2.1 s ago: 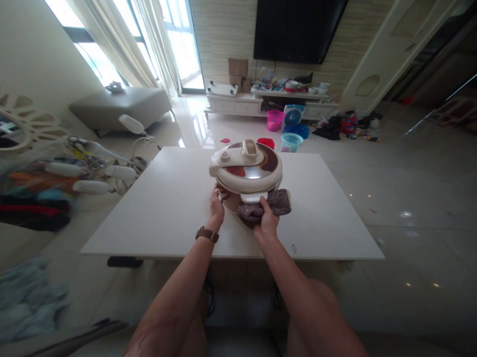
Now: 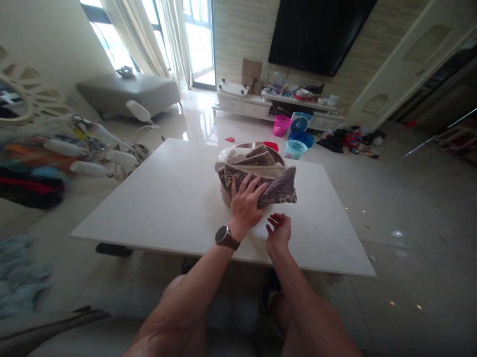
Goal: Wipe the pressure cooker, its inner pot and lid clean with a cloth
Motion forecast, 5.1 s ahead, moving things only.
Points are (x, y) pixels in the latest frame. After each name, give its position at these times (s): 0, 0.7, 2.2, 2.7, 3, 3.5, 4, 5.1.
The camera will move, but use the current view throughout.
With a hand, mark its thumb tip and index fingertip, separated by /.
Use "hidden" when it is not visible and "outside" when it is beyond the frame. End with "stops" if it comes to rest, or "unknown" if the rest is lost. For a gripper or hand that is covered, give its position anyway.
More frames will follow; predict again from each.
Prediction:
brown patterned cloth: (259, 180) (210, 175) (228, 207) (233, 212) (221, 201) (227, 205) (224, 199) (220, 201)
left hand: (267, 203)/(270, 188) (223, 185)/(223, 182) (239, 211)/(240, 211) (241, 213)/(241, 212) (225, 200)/(226, 199) (232, 205)/(230, 202) (230, 202)/(227, 197) (227, 199)/(226, 199)
right hand: (282, 215)/(277, 216) (277, 214)/(273, 214) (280, 207)/(275, 201) (279, 207)/(275, 202) (279, 207)/(274, 202) stops

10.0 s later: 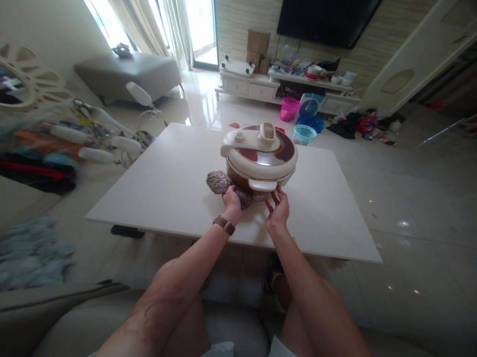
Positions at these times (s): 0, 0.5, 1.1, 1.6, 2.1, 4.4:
brown patterned cloth: (225, 186) (225, 187) (225, 186) (227, 187) (250, 201) hidden
left hand: (233, 185)/(233, 185) (233, 186)/(232, 185) (233, 185)/(233, 185) (233, 187)/(237, 188) (257, 204)/(257, 205) (230, 177)/(235, 186)
right hand: (281, 194)/(278, 188) (281, 193)/(278, 187) (280, 193)/(278, 188) (250, 201)/(245, 207) (275, 193)/(273, 193) unknown

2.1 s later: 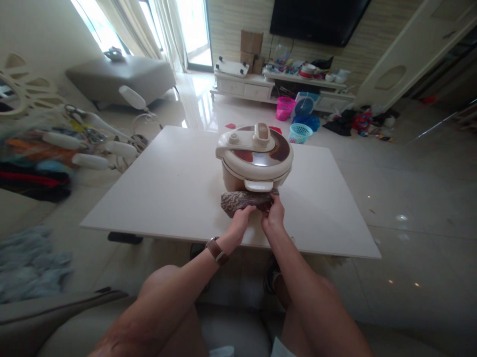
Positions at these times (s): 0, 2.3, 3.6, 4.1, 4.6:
brown patterned cloth: (247, 202) hidden hidden (269, 163) (216, 135)
cream and brown pressure cooker with lid: (256, 162) (254, 167) (227, 171) stops
left hand: (255, 205)/(255, 206) (226, 179)/(232, 188) (188, 168)/(191, 173) (186, 173)/(191, 178) unknown

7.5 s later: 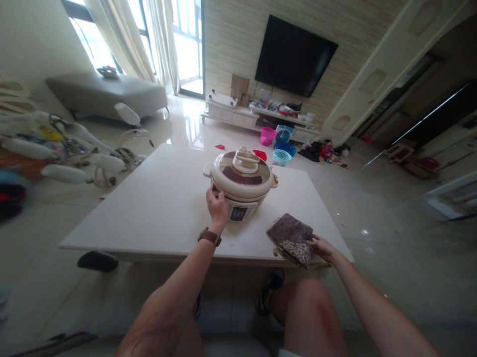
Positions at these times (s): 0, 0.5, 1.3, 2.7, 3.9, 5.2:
brown patterned cloth: (291, 238) (272, 234) (272, 234) (286, 237) (263, 229) (281, 231)
left hand: (221, 193)/(216, 183) (222, 194)/(215, 184) (241, 205)/(241, 200) (282, 231)/(281, 218) (268, 217)/(268, 216) (259, 227)/(261, 231)
right hand: (305, 242)/(305, 236) (270, 253)/(267, 235) (279, 235)/(275, 235) (285, 224)/(283, 218) (268, 223)/(262, 223) (275, 197)/(274, 196)

